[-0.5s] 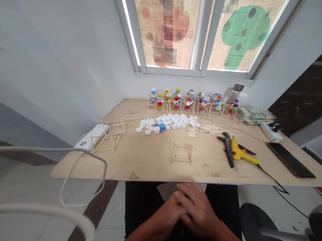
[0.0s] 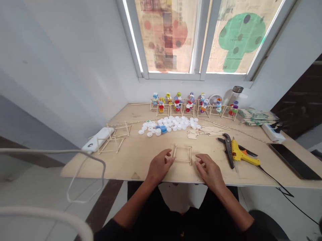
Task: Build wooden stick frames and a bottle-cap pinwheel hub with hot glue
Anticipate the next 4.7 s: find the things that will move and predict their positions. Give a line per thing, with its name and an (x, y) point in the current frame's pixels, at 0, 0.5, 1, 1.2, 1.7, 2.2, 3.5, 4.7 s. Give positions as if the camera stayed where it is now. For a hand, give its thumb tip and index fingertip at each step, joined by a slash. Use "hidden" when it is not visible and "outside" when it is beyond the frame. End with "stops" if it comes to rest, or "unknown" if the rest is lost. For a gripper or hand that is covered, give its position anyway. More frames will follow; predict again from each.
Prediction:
wooden stick frame: (182, 155) (177, 147) (174, 137) (174, 137) (174, 137) (174, 137) (174, 135) (140, 129)
left hand: (173, 158)/(172, 153) (168, 150)/(168, 151) (158, 134)/(159, 133) (156, 132)/(156, 128) (157, 132)/(158, 128) (142, 133)/(142, 130) (167, 141)/(168, 142) (158, 128)/(157, 121)
right hand: (198, 163)/(196, 158) (185, 151)/(187, 155) (183, 139)/(184, 140) (184, 140)/(183, 141) stops

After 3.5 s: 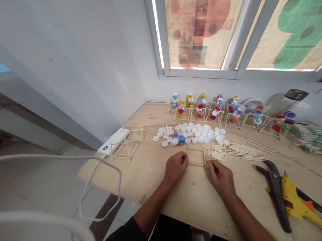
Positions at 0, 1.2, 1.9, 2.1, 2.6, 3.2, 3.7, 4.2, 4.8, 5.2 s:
wooden stick frame: (197, 157) (152, 158) stops
left hand: (187, 160)/(188, 161) (178, 146)/(177, 136) (187, 137)/(182, 130) (190, 137)/(185, 130) (196, 137)/(190, 128) (207, 143)/(207, 131) (176, 135)/(171, 126) (174, 127)/(171, 126) (168, 138)/(170, 132) (165, 141)/(168, 132)

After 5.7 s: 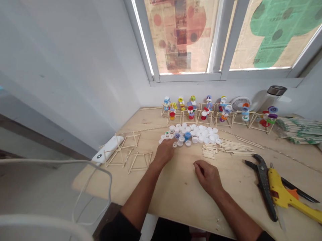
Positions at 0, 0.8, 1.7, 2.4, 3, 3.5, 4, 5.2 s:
left hand: (171, 148)/(177, 140) (175, 147)/(178, 143) (190, 168)/(186, 165) (170, 151)/(172, 150) (179, 166)/(180, 160) (186, 175)/(188, 165) (190, 171)/(191, 168) (190, 171)/(188, 170)
right hand: (196, 166)/(194, 168) (197, 165)/(195, 167) (191, 173)/(189, 163) (193, 171)/(191, 164) stops

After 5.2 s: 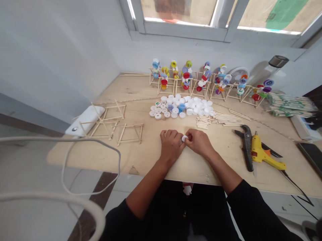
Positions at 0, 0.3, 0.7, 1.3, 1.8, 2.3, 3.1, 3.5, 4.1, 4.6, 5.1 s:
white bottle cap with hole: hidden hidden hidden hidden hidden hidden hidden hidden (169, 138) (182, 149) (191, 160)
left hand: (185, 140)/(183, 140) (186, 142)/(182, 140) (185, 141)/(183, 139) (186, 142)/(185, 140) (186, 143)/(185, 140) (185, 142)/(184, 140) (186, 143)/(186, 137) (179, 140)/(181, 139) (169, 142)/(170, 135) (183, 153)/(182, 148) (191, 164)/(193, 160)
right hand: (187, 139)/(187, 139) (191, 138)/(188, 137) (187, 140)/(188, 141) (190, 139)/(187, 140) (190, 138)/(188, 140) (187, 139)/(187, 142) (204, 158)/(200, 160) (195, 166)/(193, 173) (179, 199)/(182, 205) (192, 160)/(189, 152) (192, 159)/(188, 159)

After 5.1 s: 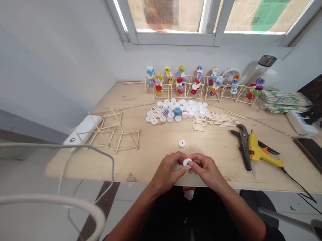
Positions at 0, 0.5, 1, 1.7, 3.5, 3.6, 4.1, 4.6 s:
white bottle cap with hole: (182, 143) (182, 143) (178, 142) (161, 135) stops
white bottle cap with hole: (187, 163) (192, 160) (190, 145) (186, 139) (185, 135) (184, 135) (184, 133) hidden
yellow hot glue gun: (258, 151) (258, 151) (258, 151) (258, 151) (282, 133) (270, 125) (215, 129) (217, 129)
left hand: (188, 167)/(189, 163) (185, 160)/(193, 158) (177, 144)/(179, 141) (185, 143)/(186, 137) (184, 138)/(185, 134) (185, 138)/(185, 135) (184, 134)/(185, 130) (189, 128)/(190, 131)
right hand: (187, 162)/(185, 162) (194, 159)/(191, 160) (192, 143)/(190, 144) (207, 153)/(203, 156) (268, 143)/(273, 131) (256, 134)/(259, 125) (209, 133)/(207, 130) (212, 133)/(210, 129)

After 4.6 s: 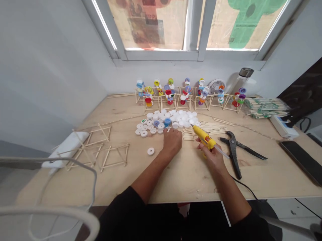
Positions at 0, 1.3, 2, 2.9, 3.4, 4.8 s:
yellow hot glue gun: (205, 139) (202, 141) (195, 151) (195, 151) (193, 152) (212, 149)
left hand: (179, 138)/(180, 141) (132, 232)/outside (173, 153)/(172, 146) (157, 148)/(161, 144) (175, 150)/(175, 145) (186, 139)/(187, 142)
right hand: (200, 144)/(198, 139) (198, 146)/(195, 142) (190, 156)/(189, 154) (190, 157)/(190, 155) (188, 158)/(187, 154) (208, 149)/(205, 149)

